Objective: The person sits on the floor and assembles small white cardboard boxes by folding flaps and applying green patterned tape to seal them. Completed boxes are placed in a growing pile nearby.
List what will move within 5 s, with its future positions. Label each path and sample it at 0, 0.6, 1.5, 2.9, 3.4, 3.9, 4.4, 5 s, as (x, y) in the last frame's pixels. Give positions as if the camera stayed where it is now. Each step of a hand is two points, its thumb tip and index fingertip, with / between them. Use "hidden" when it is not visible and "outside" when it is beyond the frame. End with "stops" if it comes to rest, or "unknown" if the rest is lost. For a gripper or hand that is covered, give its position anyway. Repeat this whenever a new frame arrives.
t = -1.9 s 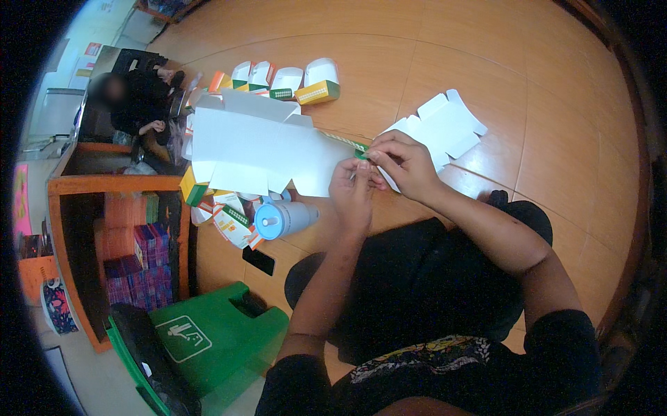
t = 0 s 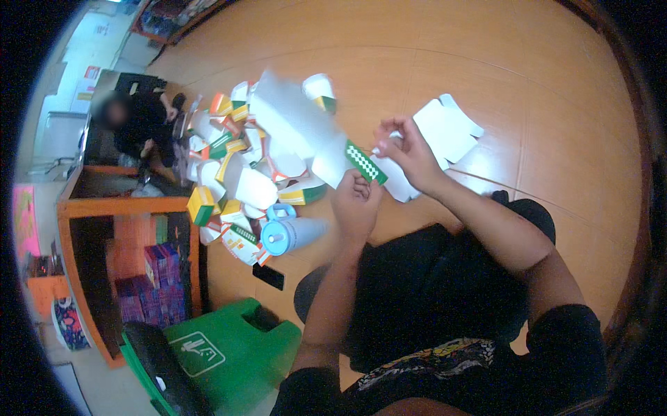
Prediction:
printed cardboard food box: (304, 130) (339, 131) (339, 168) (363, 177) (369, 193) (390, 194) stops
left hand: (374, 179)/(368, 172) (374, 174)/(367, 167) (369, 170)/(367, 164) (350, 165)/(353, 157) (328, 173)/(335, 164) (347, 163)/(347, 159) (356, 162)/(359, 163) (371, 162)/(371, 161)
right hand: (381, 150)/(383, 140) (387, 138)/(384, 143) (375, 161)/(375, 157) (383, 167)/(374, 158) (371, 172)/(366, 165) (380, 158)/(379, 153) (389, 152)/(389, 151) (388, 145)/(389, 148)

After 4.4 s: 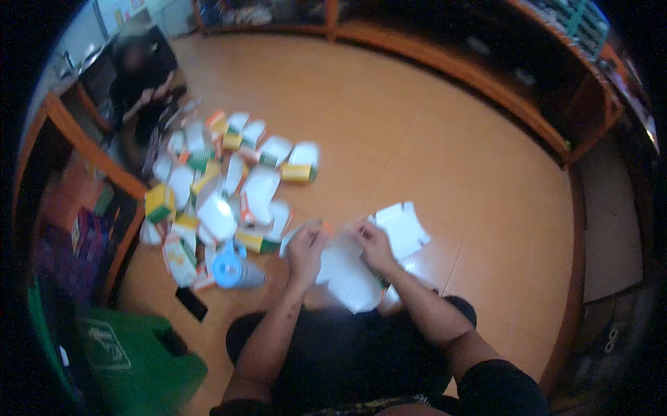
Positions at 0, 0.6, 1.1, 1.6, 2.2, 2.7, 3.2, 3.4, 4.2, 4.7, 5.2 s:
printed cardboard food box: (340, 268) (345, 270) (338, 271) (333, 273) (314, 240) (334, 250) (336, 244) (334, 242) (331, 236) (336, 205) (333, 202)
left hand: (320, 233)/(321, 235) (335, 237)/(334, 237) (343, 244)/(337, 237) (347, 247)/(343, 235) (346, 240)/(348, 235) (364, 260)/(364, 253) (368, 262)/(369, 254) (369, 257)/(371, 250) (339, 236)/(339, 231) (347, 252)/(354, 249) (339, 249)/(341, 244)
right hand: (348, 234)/(347, 234) (354, 228)/(353, 230) (347, 239)/(346, 237) (351, 243)/(348, 238) (342, 248)/(342, 233) outside outside outside outside/(217, 413) (393, 200)/(382, 207) (384, 211)/(381, 216)

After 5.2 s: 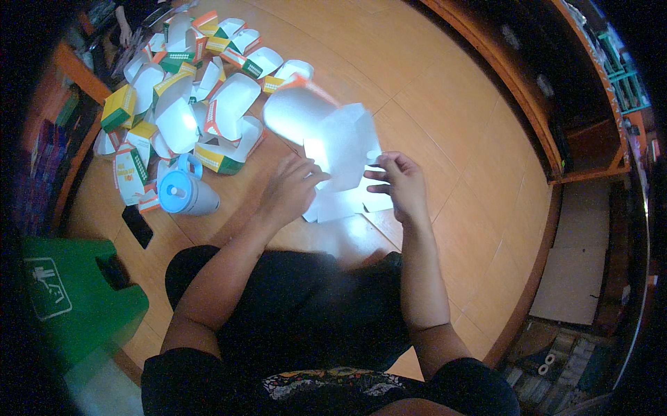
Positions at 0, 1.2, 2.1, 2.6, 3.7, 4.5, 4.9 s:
printed cardboard food box: (325, 130) (276, 158) (272, 145) (285, 135) (294, 159) (297, 176) (297, 176)
left hand: (316, 186)/(321, 180) (315, 166)/(322, 168) (314, 166)/(319, 163) (320, 170)/(318, 167) (298, 152)/(297, 157) (327, 169)/(327, 164) (327, 173)/(326, 167)
right hand: (382, 157)/(376, 162) (337, 165)/(336, 166) (328, 171)/(330, 169) (327, 171)/(330, 165) (329, 173)/(330, 169) (335, 166)/(335, 163) (334, 172)/(331, 168)

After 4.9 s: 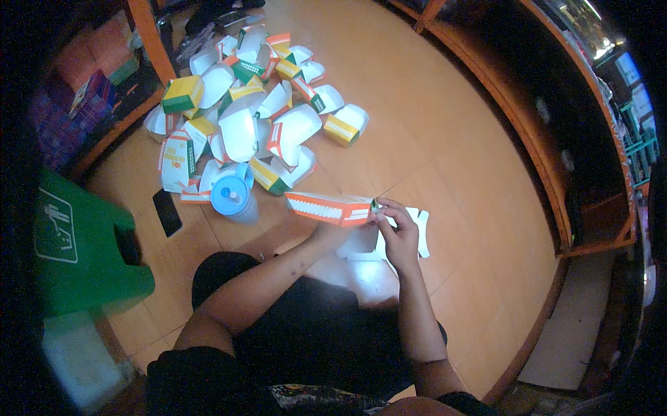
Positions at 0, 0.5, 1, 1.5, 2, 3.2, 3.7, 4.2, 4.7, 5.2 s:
printed cardboard food box: (336, 213) (341, 212) (369, 208) (390, 189) (385, 185) (268, 64) stops
left hand: (370, 217)/(369, 211) (367, 209)/(363, 214) (375, 219)/(380, 218) (374, 213)/(366, 191) (366, 206)/(364, 196) (311, 359)/(315, 354) (296, 350)/(302, 347) (286, 348)/(291, 345) (318, 336)/(316, 332) (343, 222)/(341, 218)
right hand: (377, 217)/(375, 213) (374, 216)/(371, 212) (400, 205)/(392, 208) (414, 202)/(412, 196) (399, 210)/(410, 193) (357, 256)/(370, 242) (353, 253)/(361, 247) (341, 254)/(354, 243) (340, 251)/(355, 242) (357, 232)/(370, 225)

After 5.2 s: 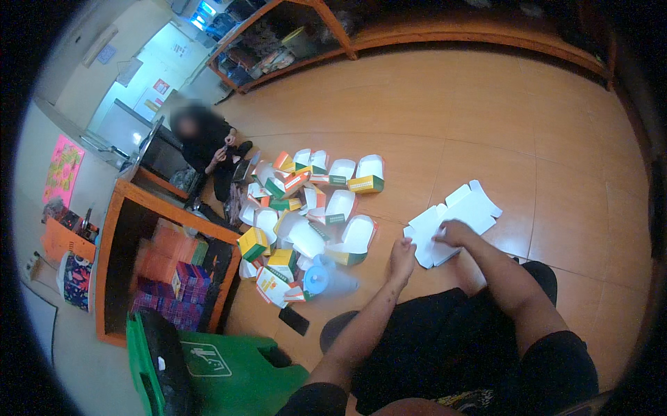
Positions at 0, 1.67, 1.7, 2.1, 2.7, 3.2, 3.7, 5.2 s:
white cardboard box blank: (452, 222) (445, 231) (444, 231) (442, 227) (434, 219) (405, 207) (395, 208) (372, 209)
left hand: (417, 243)/(415, 241) (438, 263)/(427, 254) (438, 263)/(427, 254) (439, 263)/(429, 254) (432, 251)/(423, 246) (434, 236)/(417, 218) (409, 223)/(406, 218) (368, 217)/(367, 212)
right hand: (437, 241)/(445, 228) (470, 210)/(483, 198) (469, 210)/(483, 197) (473, 199)/(482, 188) (442, 199)/(434, 190) (435, 190)/(425, 175) (400, 217)/(395, 196) (387, 211)/(389, 206)

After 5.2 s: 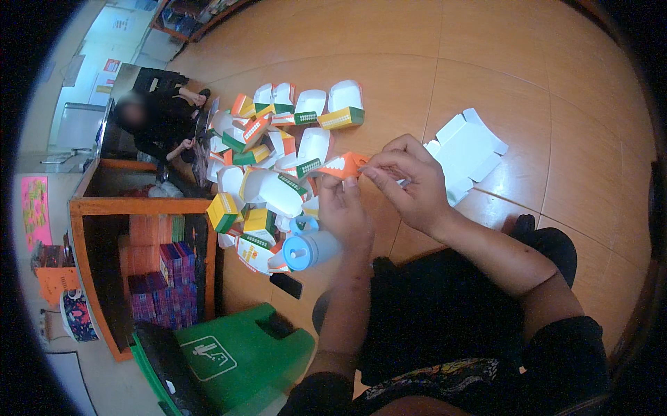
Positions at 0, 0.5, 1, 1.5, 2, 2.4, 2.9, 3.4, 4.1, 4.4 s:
white cardboard box blank: (349, 172) (350, 178) (360, 186) (356, 190) (357, 188) (359, 188) (366, 159) (368, 142) (289, 151) (270, 197)
left hand: (347, 177)/(344, 169) (361, 184)/(355, 171) (366, 183)/(361, 176) (362, 175)/(357, 166) (364, 175)/(355, 166) (362, 174)/(357, 168) (371, 180)/(372, 175) (400, 205)/(412, 194) (378, 174)/(378, 170) (368, 179)/(370, 174)
right hand: (373, 172)/(375, 164) (375, 174)/(376, 165) (376, 172)/(377, 168) (376, 175)/(375, 172) (377, 174)/(378, 173) (377, 182)/(372, 173) (400, 144)/(392, 132) (420, 110)/(419, 122) (387, 147)/(389, 148) (376, 169)/(375, 166)

